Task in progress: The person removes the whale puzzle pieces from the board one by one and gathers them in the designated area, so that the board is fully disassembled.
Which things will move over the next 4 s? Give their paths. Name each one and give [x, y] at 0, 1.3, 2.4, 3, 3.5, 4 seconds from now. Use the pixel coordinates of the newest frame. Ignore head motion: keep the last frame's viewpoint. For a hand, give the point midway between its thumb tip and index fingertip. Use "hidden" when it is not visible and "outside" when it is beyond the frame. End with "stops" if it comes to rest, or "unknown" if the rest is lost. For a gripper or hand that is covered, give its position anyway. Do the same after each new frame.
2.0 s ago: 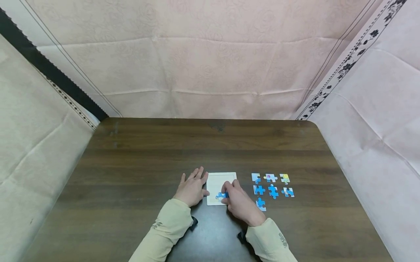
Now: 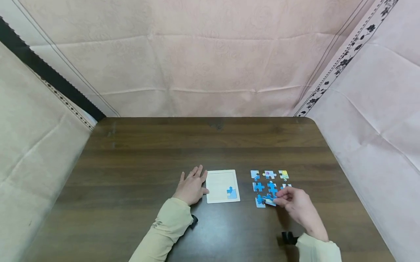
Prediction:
right hand: [272, 198] [281, 202] [233, 193] stops

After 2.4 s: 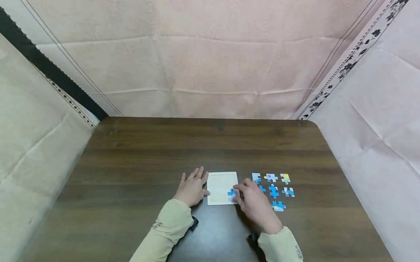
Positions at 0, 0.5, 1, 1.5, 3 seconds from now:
blue puzzle corner piece: [232, 195] [232, 195] [232, 195] [233, 196] [295, 205]
right hand: [234, 195] [233, 196] [234, 197] [234, 197] [295, 202]

